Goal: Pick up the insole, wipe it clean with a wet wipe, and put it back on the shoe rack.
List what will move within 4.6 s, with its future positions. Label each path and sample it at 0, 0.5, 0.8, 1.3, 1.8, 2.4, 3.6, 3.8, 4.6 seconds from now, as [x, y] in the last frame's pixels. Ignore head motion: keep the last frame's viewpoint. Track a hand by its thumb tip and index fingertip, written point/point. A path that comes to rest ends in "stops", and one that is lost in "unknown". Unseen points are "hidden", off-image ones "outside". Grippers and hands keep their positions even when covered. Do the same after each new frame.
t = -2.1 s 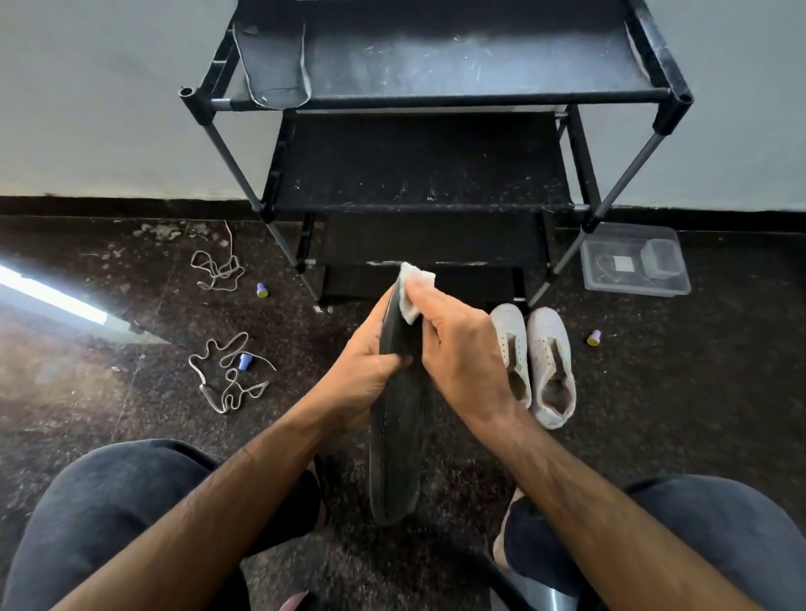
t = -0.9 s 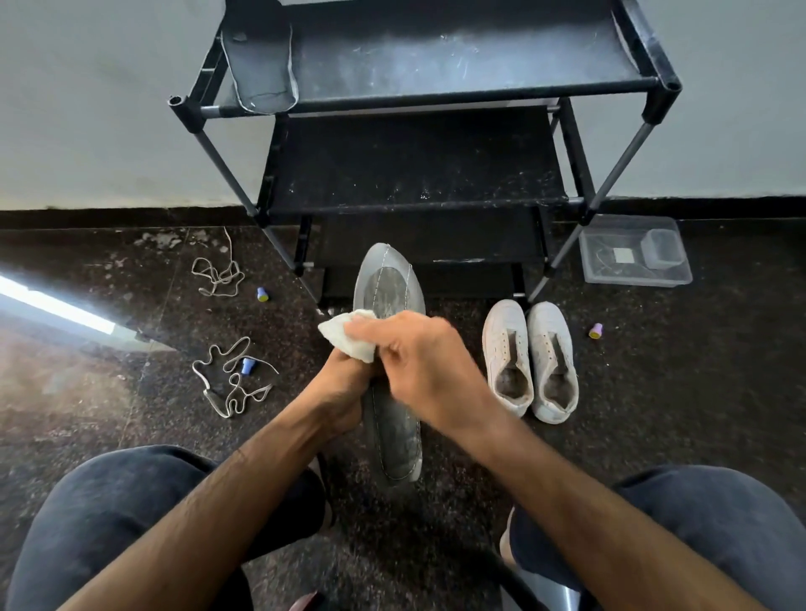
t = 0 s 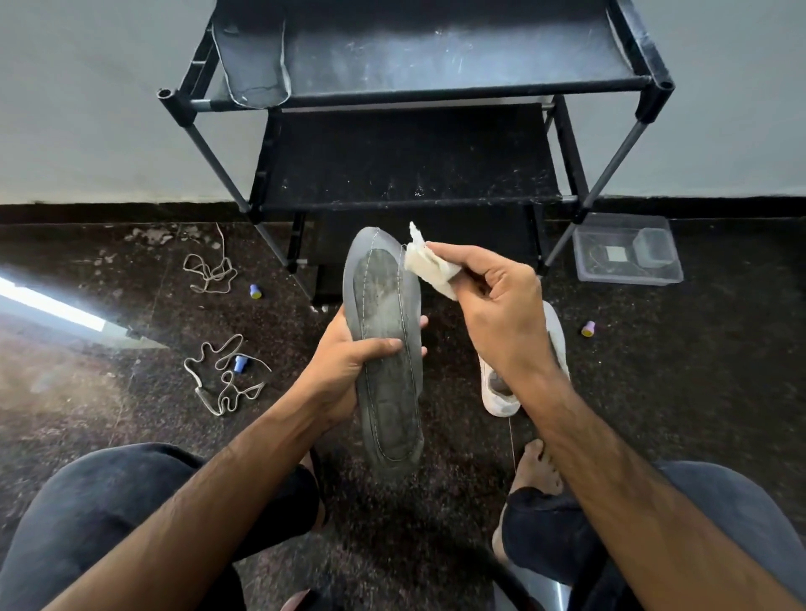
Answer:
black and grey insole: [385, 355] [384, 344] [372, 321] [380, 338] [360, 330] [376, 295] [372, 323] [387, 331] [369, 318]
white wet wipe: [429, 265] [385, 289] [440, 291] [381, 298] [419, 285] [357, 318] [390, 314] [384, 286] [401, 309]
left hand: [407, 346]/[399, 300] [399, 341]/[391, 296] [386, 327]/[372, 278] [388, 343]/[383, 283] [371, 325]/[352, 292] [308, 280]/[371, 280] [304, 278]/[363, 272] [316, 287]/[381, 282] [352, 289]/[367, 278]
right hand: [453, 272]/[435, 245] [410, 313]/[386, 284] [471, 295]/[444, 270] [403, 320]/[378, 290] [449, 284]/[423, 256] [374, 351]/[353, 312] [416, 316]/[388, 292] [413, 299]/[392, 265] [426, 315]/[399, 290]

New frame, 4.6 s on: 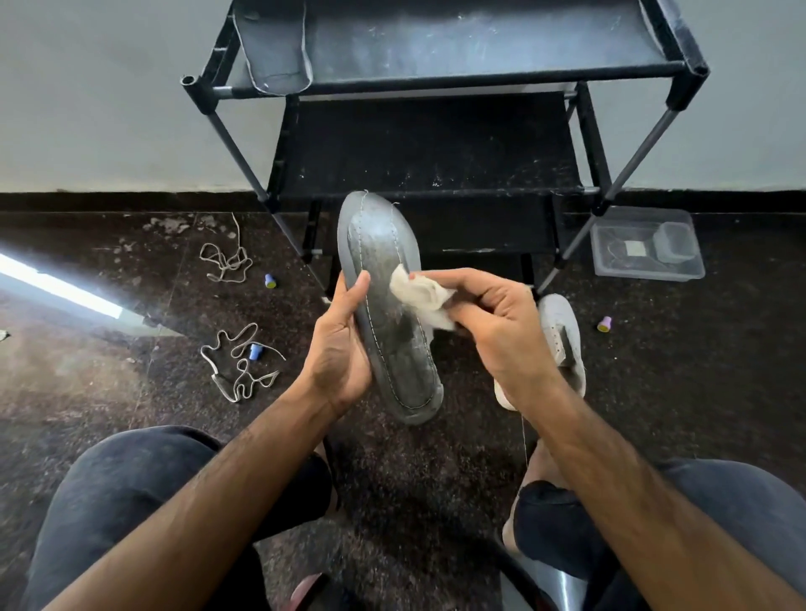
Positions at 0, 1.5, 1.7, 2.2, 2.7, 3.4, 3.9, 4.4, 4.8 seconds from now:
black and grey insole: [388, 307] [374, 268] [378, 291] [391, 257] [358, 280] [355, 232] [329, 229] [335, 228] [317, 248]
white wet wipe: [422, 299] [436, 307] [446, 278] [393, 297] [362, 366] [388, 303] [417, 342] [370, 317] [391, 399]
left hand: [372, 278]/[386, 268] [357, 276]/[374, 261] [362, 281]/[378, 268] [370, 273]/[406, 289] [372, 309]/[377, 280] [353, 285]/[376, 272] [331, 261]/[345, 243] [340, 273]/[361, 254] [313, 265]/[331, 252]
right hand: [447, 305]/[420, 279] [458, 329]/[424, 297] [472, 292]/[455, 255] [406, 335]/[392, 290] [388, 383]/[350, 368] [405, 339]/[383, 304] [440, 342]/[411, 323] [398, 354]/[369, 318] [415, 398]/[400, 399]

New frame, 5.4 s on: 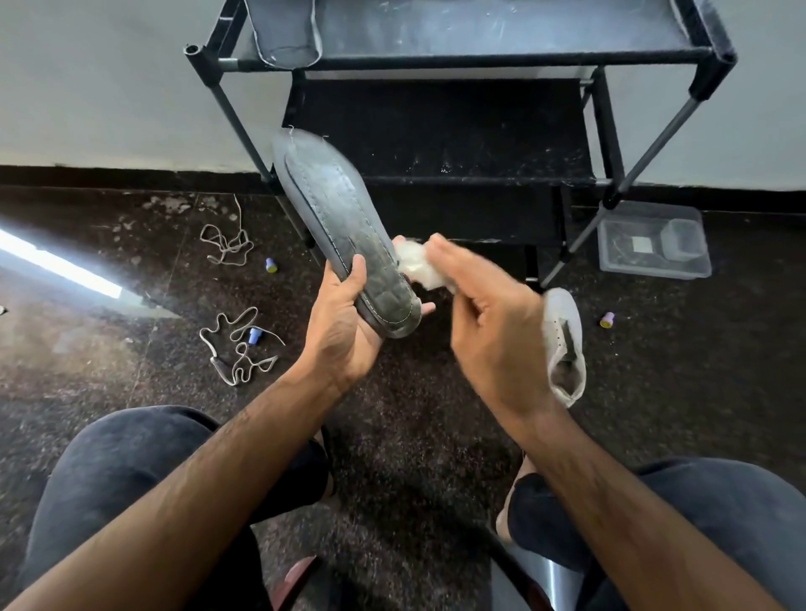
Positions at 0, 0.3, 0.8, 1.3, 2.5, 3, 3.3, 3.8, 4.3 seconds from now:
black and grey insole: [349, 232] [325, 215] [350, 231] [348, 243] [414, 271] [409, 277] [399, 236] outside outside
white wet wipe: [419, 265] [388, 297] [419, 264] [377, 308] [452, 241] [443, 271] [459, 230] outside outside
left hand: [361, 260]/[366, 234] [340, 257]/[349, 234] [361, 264]/[369, 238] [345, 258]/[362, 236] [411, 293]/[414, 246] [399, 280]/[417, 251] [383, 249]/[407, 211] outside [336, 17]/outside
right hand: [457, 285]/[440, 245] [419, 327]/[391, 293] [461, 282]/[444, 241] [401, 345]/[378, 323] [483, 255]/[467, 222] [458, 264]/[447, 262] [474, 210]/[441, 198] outside outside

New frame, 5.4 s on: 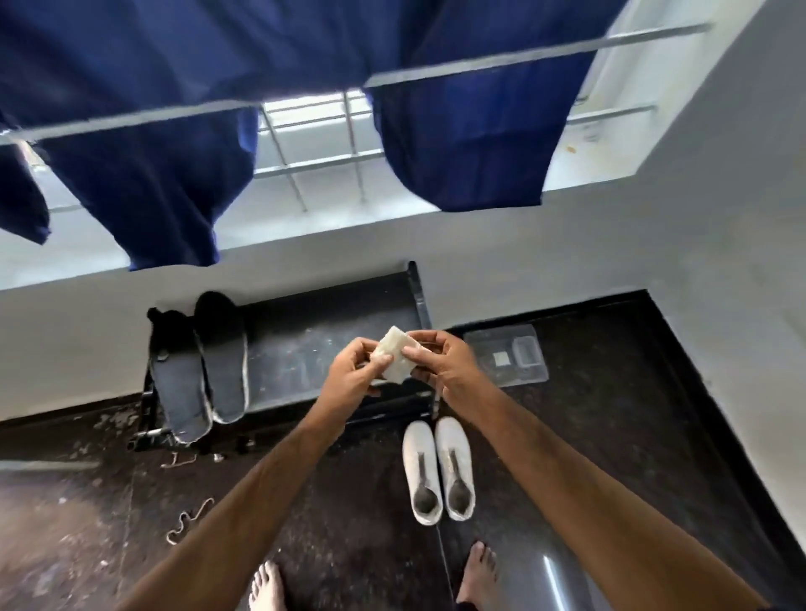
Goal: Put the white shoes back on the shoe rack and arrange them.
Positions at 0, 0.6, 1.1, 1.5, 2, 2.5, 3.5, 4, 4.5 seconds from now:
white wet wipe: [397, 354] [600, 340] [584, 331] [553, 344] [530, 352] stops
left hand: [389, 358]/[386, 359] [584, 347]/[580, 344] [573, 326]/[569, 325] [548, 351]/[540, 341] [531, 368]/[518, 358] [526, 368]/[513, 356] [513, 457]/[491, 435] [434, 517]/[419, 492] [414, 504]/[408, 494]
right hand: [402, 351]/[405, 338] [612, 343]/[611, 328] [589, 330]/[589, 325] [559, 342]/[559, 339] [528, 346]/[524, 343] [533, 342]/[528, 333] [541, 421]/[526, 387] [479, 487]/[476, 452] [441, 501]/[442, 480]

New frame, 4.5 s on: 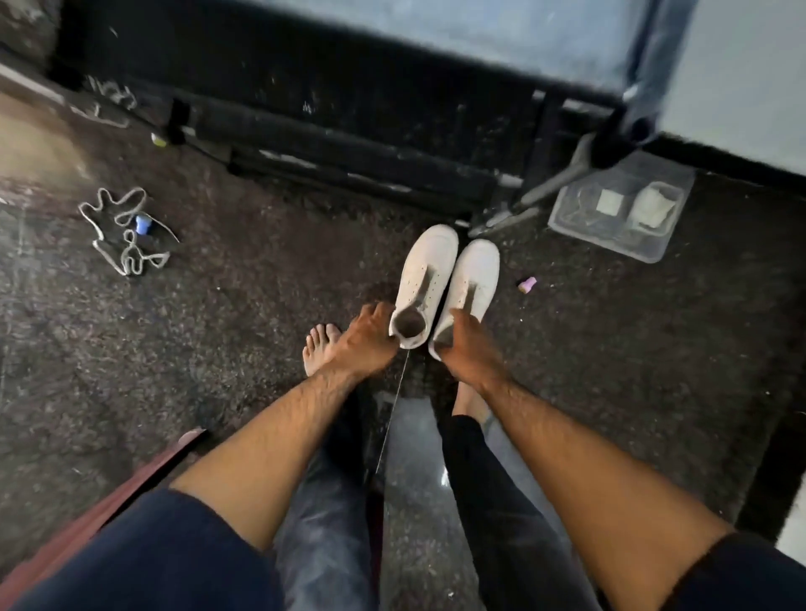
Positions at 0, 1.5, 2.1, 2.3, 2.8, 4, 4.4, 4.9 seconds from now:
white shoe: [423, 286] [365, 332] [157, 105] outside outside hidden hidden hidden
white shoe: [467, 294] [467, 294] [467, 294] [467, 294] [467, 294] [467, 294] [465, 297] [525, 355]
left hand: [396, 333]/[394, 315] [339, 406]/[338, 327] unknown
right hand: [434, 345]/[448, 319] [400, 391]/[405, 321] unknown

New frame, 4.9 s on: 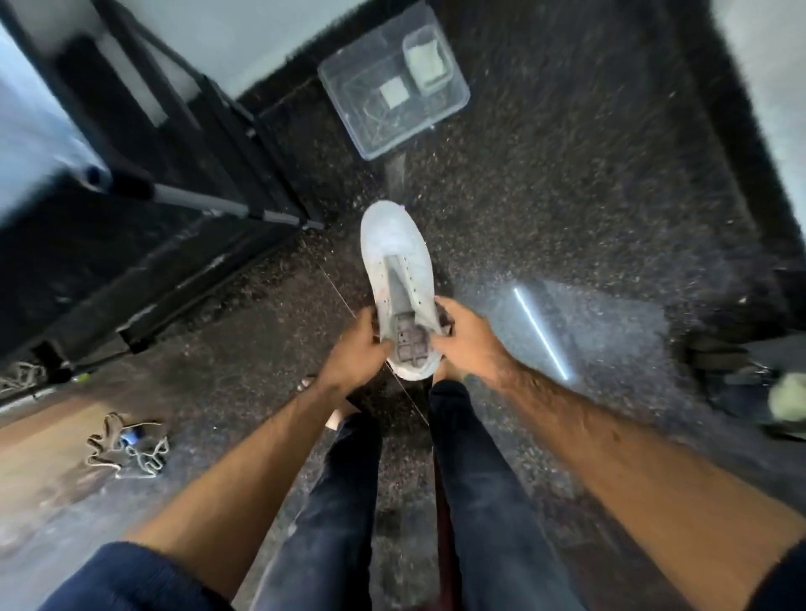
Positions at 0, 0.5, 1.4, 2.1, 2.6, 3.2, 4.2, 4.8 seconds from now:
white shoe: [401, 290] [206, 119] outside outside outside outside outside outside
left hand: [392, 343]/[382, 316] [153, 397]/[142, 255] outside outside outside outside outside outside
right hand: [430, 342]/[432, 300] [415, 384]/[365, 201] outside outside outside outside outside outside

